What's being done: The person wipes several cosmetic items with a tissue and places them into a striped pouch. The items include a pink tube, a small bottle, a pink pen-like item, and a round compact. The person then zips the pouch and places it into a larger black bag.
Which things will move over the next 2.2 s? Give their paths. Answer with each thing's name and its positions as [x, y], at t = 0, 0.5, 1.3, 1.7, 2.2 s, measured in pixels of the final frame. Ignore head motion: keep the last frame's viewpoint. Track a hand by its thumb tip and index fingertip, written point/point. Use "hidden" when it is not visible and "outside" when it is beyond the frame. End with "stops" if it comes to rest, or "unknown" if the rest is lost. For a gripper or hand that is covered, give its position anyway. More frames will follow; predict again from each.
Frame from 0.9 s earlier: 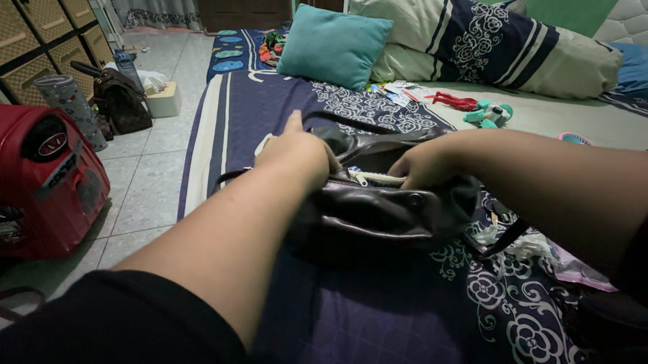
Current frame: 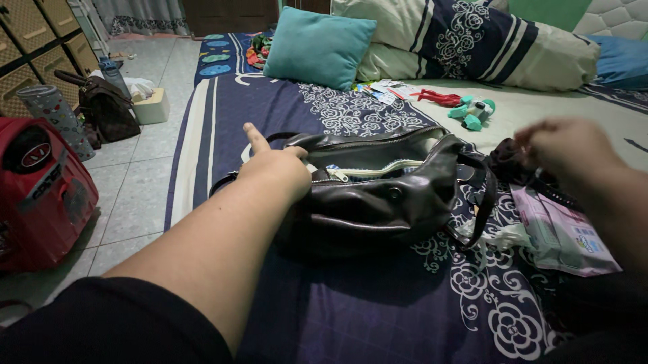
right hand: [527, 142]/[513, 138] [467, 222]/[469, 193] [470, 200]/[470, 204] [487, 205]/[488, 197] [538, 173]/[538, 169]

